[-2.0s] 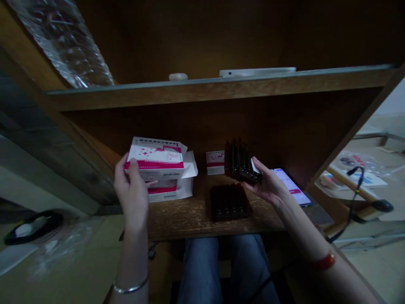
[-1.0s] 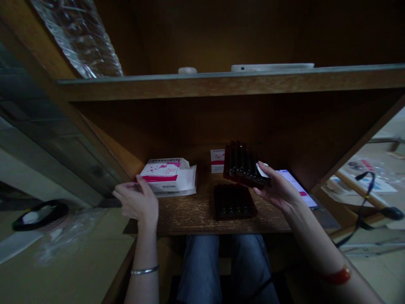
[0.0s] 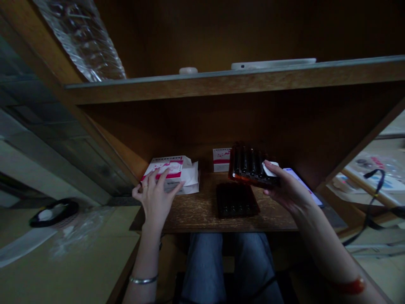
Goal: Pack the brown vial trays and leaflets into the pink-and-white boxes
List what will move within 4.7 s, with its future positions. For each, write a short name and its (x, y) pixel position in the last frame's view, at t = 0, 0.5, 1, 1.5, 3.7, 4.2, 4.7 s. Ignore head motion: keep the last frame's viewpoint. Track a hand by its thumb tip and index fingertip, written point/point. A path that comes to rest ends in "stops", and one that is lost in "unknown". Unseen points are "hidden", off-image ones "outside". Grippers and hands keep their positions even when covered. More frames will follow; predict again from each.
brown vial trays: (253, 165) (240, 179) (239, 189) hidden (239, 194) stops
folded white leaflet: (271, 169) (257, 180) (274, 166) (271, 171) stops
left hand: (180, 181)/(170, 171) (235, 179)/(230, 174) (230, 187)/(224, 190) unknown
right hand: (262, 164)/(260, 164) (248, 174)/(249, 178) (271, 162)/(275, 163) (265, 172)/(263, 172) (253, 179)/(240, 175) (246, 163)/(244, 161) unknown

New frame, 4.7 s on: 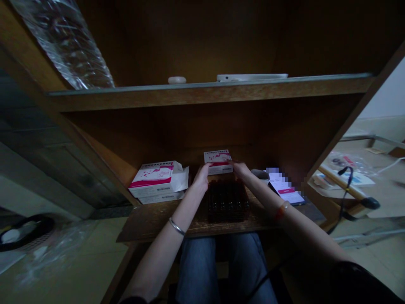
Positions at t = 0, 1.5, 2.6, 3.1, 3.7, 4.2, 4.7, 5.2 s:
pink-and-white box: (218, 161) (216, 155) (168, 143) (147, 169) (150, 168) (159, 166) stops
brown vial trays: hidden hidden (243, 172) (243, 172) (244, 174) (234, 185) (229, 186) (231, 188)
folded white leaflet: hidden hidden (259, 161) (261, 162) (261, 162) (248, 169) (238, 176) (247, 176)
left hand: (212, 157)/(213, 158) (198, 156)/(191, 144) (139, 142)/(139, 141) (123, 175)/(117, 176) (148, 169)/(133, 158) (209, 174)/(203, 160) (211, 179)/(211, 166) (213, 181)/(212, 170)

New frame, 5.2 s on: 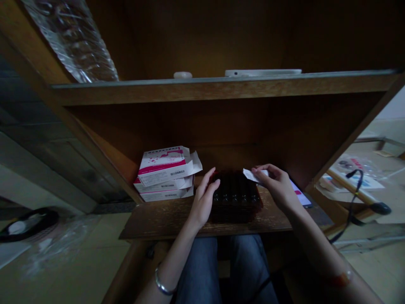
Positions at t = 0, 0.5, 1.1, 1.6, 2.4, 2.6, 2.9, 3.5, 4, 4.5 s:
pink-and-white box: (163, 164) (163, 164) (163, 164) (160, 163) (151, 166) stops
folded white leaflet: (253, 176) (258, 167) (265, 174) stops
left hand: (217, 180)/(216, 168) (218, 180)/(216, 169) (222, 181)/(217, 169) (187, 165)/(187, 157) (181, 188)/(175, 172) (211, 204)/(211, 190) (212, 203)/(213, 191) (204, 200)/(206, 208) (212, 201)/(211, 185) (227, 206)/(225, 188)
right hand: (253, 169)/(256, 172) (254, 162)/(258, 164) (261, 172)/(263, 173) (259, 183)/(253, 176) (258, 189)/(250, 177) (257, 189)/(247, 177) (255, 194)/(248, 180) (259, 196)/(255, 197) (265, 197)/(261, 179) (254, 207)/(253, 182)

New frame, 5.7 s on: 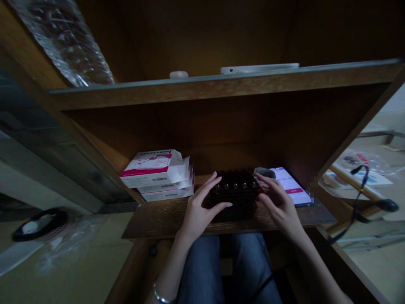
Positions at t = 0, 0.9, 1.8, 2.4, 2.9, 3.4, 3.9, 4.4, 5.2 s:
brown vial trays: (235, 184) (236, 181) (234, 167) (236, 169) (239, 166) (239, 169) (231, 164) (234, 163) (235, 162)
left hand: (229, 203)/(221, 178) (230, 203)/(226, 177) (221, 178)/(218, 162) (228, 185)/(220, 161) (226, 181)/(206, 150) (214, 166)/(218, 165) (222, 173)/(215, 157) (230, 183)/(216, 155) (210, 158)/(210, 150)
right hand: (260, 192)/(256, 176) (254, 181)/(252, 183) (247, 169)/(246, 151) (247, 181)/(248, 151) (252, 178)/(253, 158) (257, 179)/(251, 158) (250, 174)/(248, 156) (259, 165)/(246, 181) (250, 166)/(257, 143)

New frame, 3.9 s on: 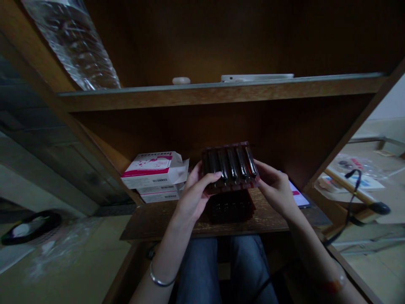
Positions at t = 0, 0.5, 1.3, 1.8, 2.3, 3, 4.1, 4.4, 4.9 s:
brown vial trays: (230, 166) (233, 165) (234, 164) (228, 166) (214, 163) (216, 164) (214, 167) (221, 171) (226, 176)
folded white leaflet: (262, 174) (262, 174) (262, 174) (262, 174) (262, 174) (264, 175) (268, 166) (268, 175) (240, 189)
left hand: (221, 174)/(215, 159) (229, 184)/(216, 157) (210, 160)/(210, 153) (226, 167)/(223, 160) (209, 164)/(205, 158) (211, 165)/(208, 160) (213, 170)/(208, 164) (217, 173)/(214, 166) (225, 179)/(221, 172)
right hand: (249, 176)/(246, 159) (257, 167)/(245, 182) (248, 168)/(255, 146) (241, 174)/(244, 147) (258, 181)/(253, 182) (265, 181)/(261, 185) (269, 166)/(272, 169) (264, 167)/(262, 169) (233, 181)/(236, 175)

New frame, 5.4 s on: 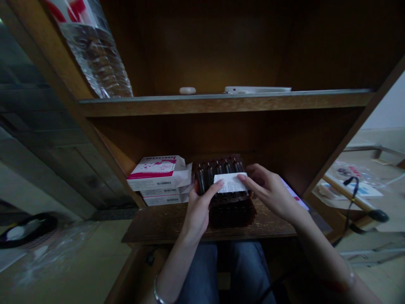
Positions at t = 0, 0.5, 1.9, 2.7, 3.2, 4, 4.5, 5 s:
pink-and-white box: (155, 171) (155, 171) (171, 171) (193, 167) (205, 171) (213, 173) (210, 171) (209, 171)
brown vial trays: (221, 177) (228, 176) (250, 168) (254, 169) (253, 168) (252, 170) (245, 168) hidden
folded white leaflet: (230, 182) (240, 184) (261, 171) (262, 175) (257, 176) (254, 174) (246, 175) hidden
left hand: (224, 180)/(216, 172) (230, 181)/(222, 173) (187, 186)/(192, 159) (223, 180)/(222, 141) (229, 182)/(238, 147) (238, 188)/(249, 150) (237, 185)/(246, 145) (237, 186)/(239, 148)
right hand: (237, 177)/(239, 176) (235, 185)/(235, 174) (250, 169)/(249, 164) (248, 173)/(260, 160) (241, 176)/(255, 159) (241, 174)/(254, 154) (257, 167)/(245, 161) (247, 187)/(235, 180)

